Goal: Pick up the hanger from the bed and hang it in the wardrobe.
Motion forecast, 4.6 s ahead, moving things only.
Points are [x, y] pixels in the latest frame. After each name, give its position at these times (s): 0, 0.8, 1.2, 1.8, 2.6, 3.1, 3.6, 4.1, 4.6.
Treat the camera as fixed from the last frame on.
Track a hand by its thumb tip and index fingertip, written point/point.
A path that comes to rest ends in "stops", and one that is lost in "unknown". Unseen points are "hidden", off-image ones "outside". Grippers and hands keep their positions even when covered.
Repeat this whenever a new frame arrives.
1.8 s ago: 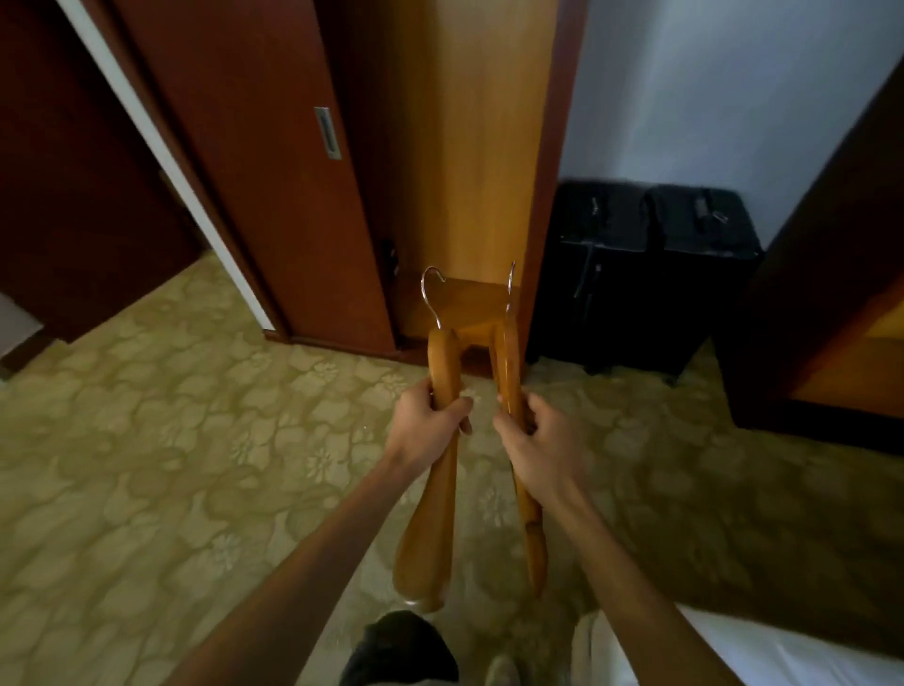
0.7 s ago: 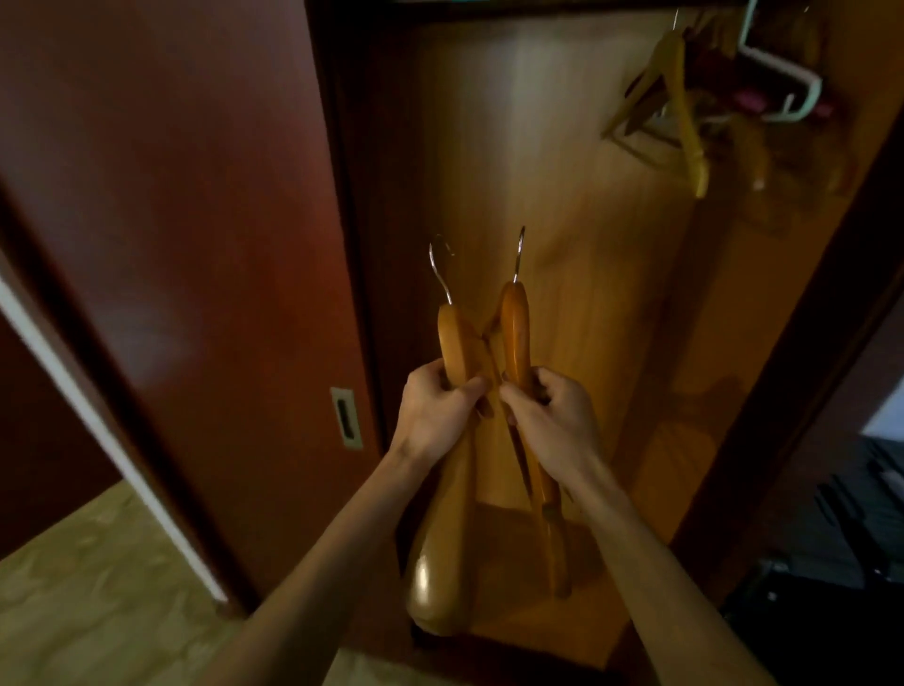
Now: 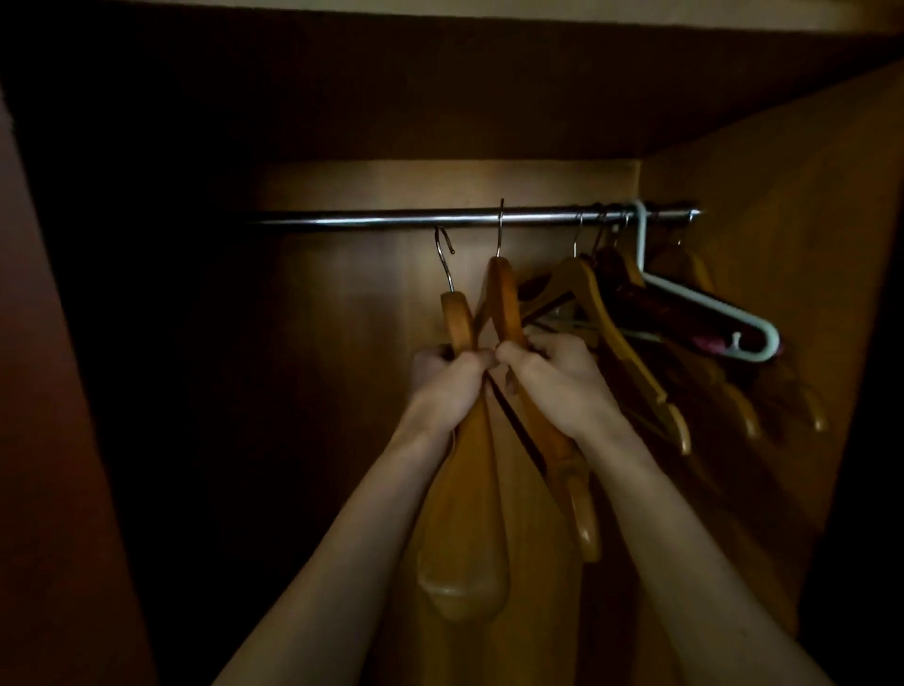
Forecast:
wide-shouldered wooden hanger: [466, 403] [538, 330] [586, 347] [584, 348] hidden hidden hidden hidden hidden
slim wooden hanger: [525, 382] [590, 324] [640, 342] [611, 344] hidden hidden hidden hidden hidden
left hand: [491, 356]/[497, 368] [553, 307]/[559, 317] [593, 309]/[599, 326] [549, 400]/[561, 413] outside unknown
right hand: [500, 345]/[496, 371] [571, 282]/[566, 314] [601, 294]/[608, 334] [620, 380]/[618, 390] unknown

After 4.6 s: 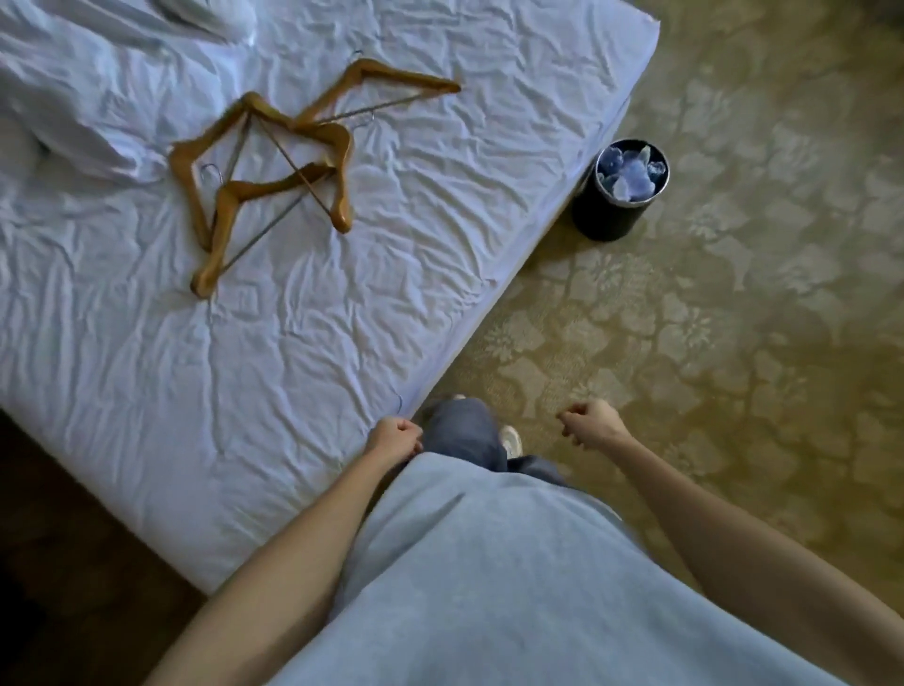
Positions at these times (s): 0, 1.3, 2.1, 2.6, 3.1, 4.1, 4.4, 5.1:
wide-shouldered wooden hanger: [318, 144] [318, 124] [327, 127] [275, 114] [243, 317] outside outside hidden
slim wooden hanger: [374, 85] [354, 67] outside [310, 2] [229, 225] outside outside hidden
left hand: [416, 432]/[421, 447] [352, 137]/[336, 143] [343, 120]/[343, 132] [281, 90]/[271, 106] [197, 275]/[204, 297] outside unknown
right hand: [565, 414]/[562, 428] [394, 79]/[398, 70] [368, 1]/outside [299, 14]/[299, 15] [215, 234]/[217, 233] outside unknown

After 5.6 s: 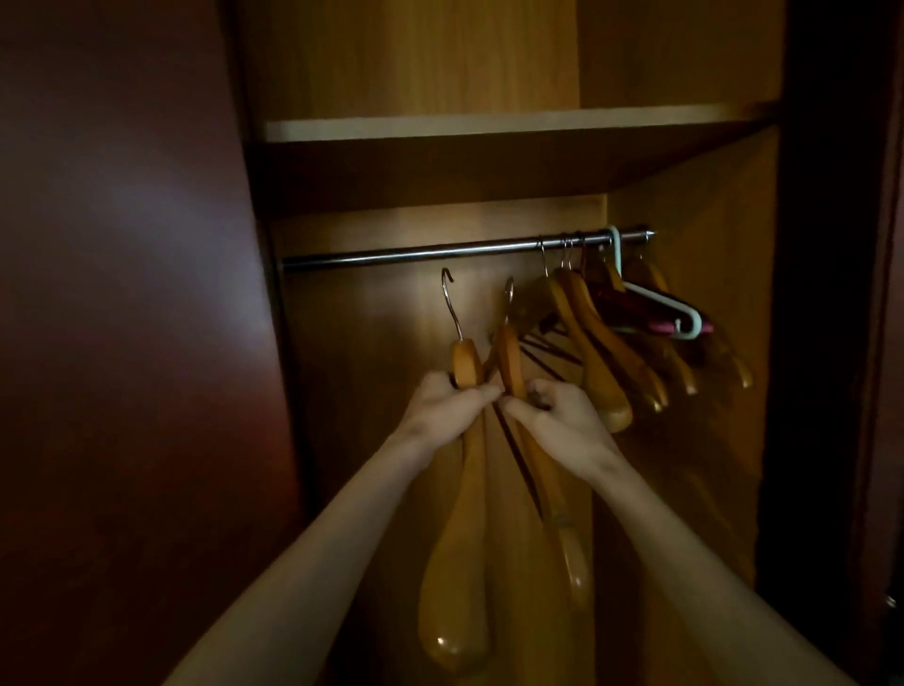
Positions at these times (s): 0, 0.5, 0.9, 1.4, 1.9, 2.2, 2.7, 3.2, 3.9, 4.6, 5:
wide-shouldered wooden hanger: [470, 438] [485, 336] [508, 344] [550, 344] [533, 353] [529, 357] [554, 347] [553, 354] hidden hidden hidden
slim wooden hanger: [528, 431] [538, 321] [563, 329] [599, 326] [578, 334] [568, 346] [562, 313] [562, 323] hidden hidden hidden
left hand: [501, 385]/[498, 405] [504, 294]/[498, 307] [524, 309]/[523, 315] [560, 308]/[557, 321] [541, 308]/[541, 324] [534, 309]/[534, 321] [547, 305]/[547, 321] [553, 322]/[547, 333] outside unknown
right hand: [500, 397]/[495, 395] [507, 291]/[514, 308] [527, 298]/[531, 305] [558, 298]/[562, 304] [544, 294]/[548, 308] [539, 308]/[542, 318] [558, 321]/[569, 319] [558, 334]/[567, 327] outside unknown

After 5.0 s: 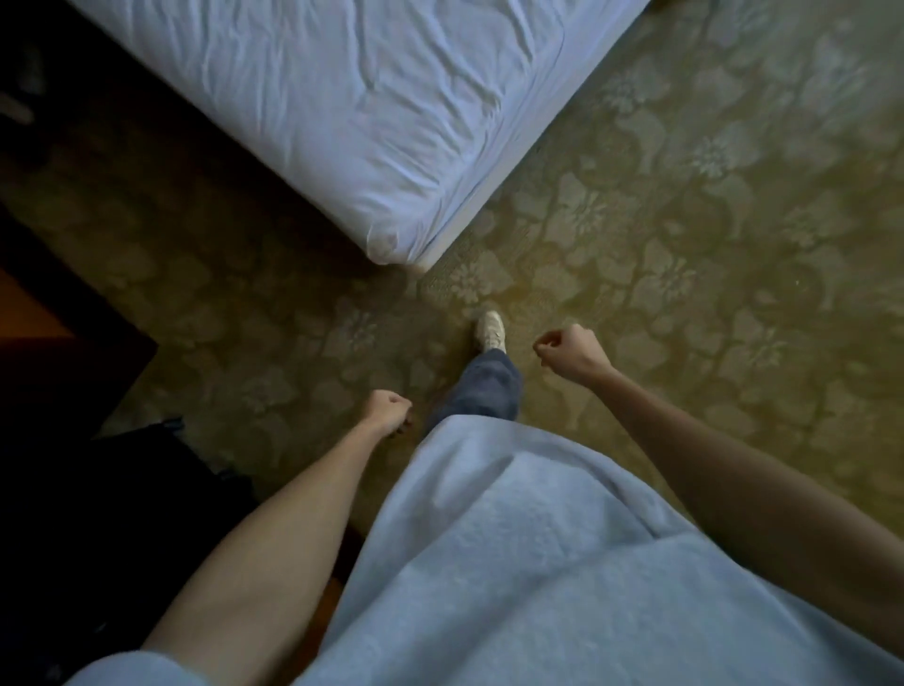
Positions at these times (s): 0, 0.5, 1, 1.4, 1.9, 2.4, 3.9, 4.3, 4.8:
wide-shouldered wooden hanger: hidden outside outside outside outside outside outside outside [752, 463]
slim wooden hanger: hidden outside outside outside outside outside outside outside [417, 501]
left hand: [406, 406]/[412, 417] [571, 99]/[576, 107] outside outside outside outside outside outside unknown
right hand: [542, 348]/[541, 359] [714, 209]/[704, 219] outside outside outside outside outside outside unknown

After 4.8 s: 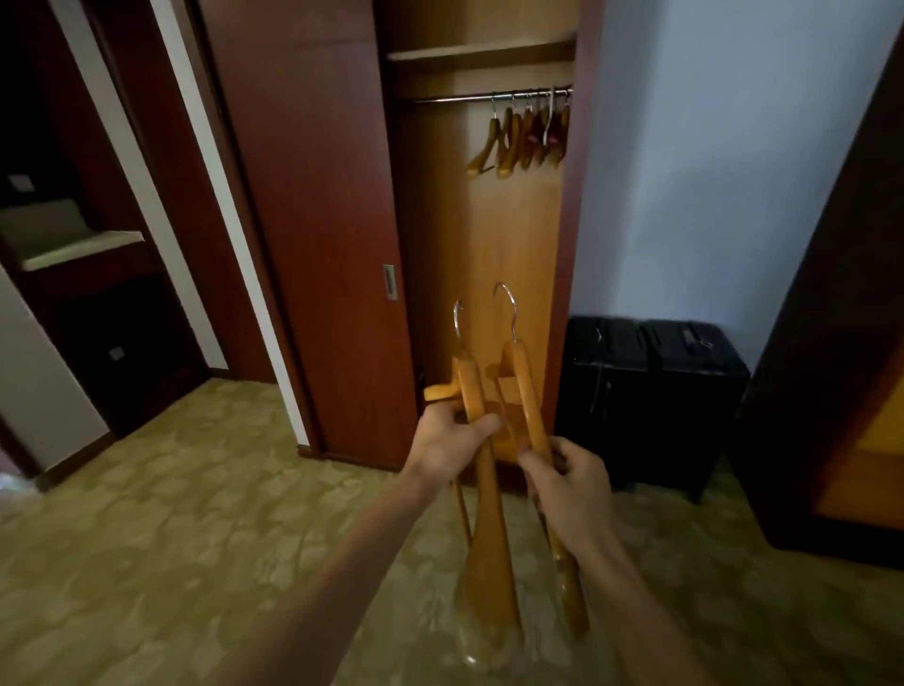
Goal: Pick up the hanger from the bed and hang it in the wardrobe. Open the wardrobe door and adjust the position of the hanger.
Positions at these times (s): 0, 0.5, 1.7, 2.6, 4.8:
wide-shouldered wooden hanger: [480, 460] [447, 309] [453, 157] [490, 153] hidden
slim wooden hanger: [537, 446] [486, 309] [469, 151] [508, 151] hidden
red-brown sliding wardrobe door: [318, 226] [318, 226] [318, 226] [318, 226] [332, 208]
left hand: [503, 415]/[498, 423] [456, 274]/[453, 282] [454, 134]/[454, 142] [490, 131]/[487, 136] unknown
right hand: [519, 448]/[514, 459] [469, 292]/[468, 299] [453, 144]/[450, 150] [491, 140]/[487, 147] [390, 283]/[401, 291]

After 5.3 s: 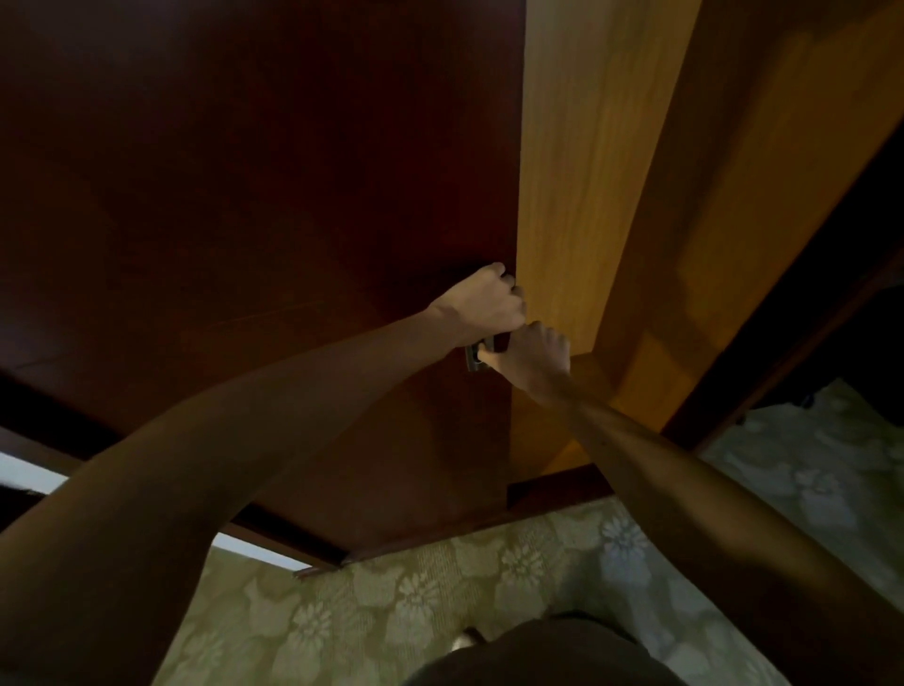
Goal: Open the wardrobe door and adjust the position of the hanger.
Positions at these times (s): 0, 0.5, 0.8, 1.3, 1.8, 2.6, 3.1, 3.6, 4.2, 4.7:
red-brown sliding wardrobe door: [311, 240] [427, 223] [385, 244] outside stops
red-brown sliding wardrobe door: hidden [139, 395] [139, 395] outside outside [88, 277] [222, 255] [346, 212] [466, 203] [469, 180]
right hand: [479, 348]/[517, 349] [537, 332]/[572, 357] [463, 384]/[499, 404] [165, 410]/[188, 413] [157, 394]/[191, 408] [212, 376]/[252, 396] [319, 350]/[347, 377] [399, 327]/[438, 349] [467, 318]/[512, 335] [471, 318]/[504, 331]

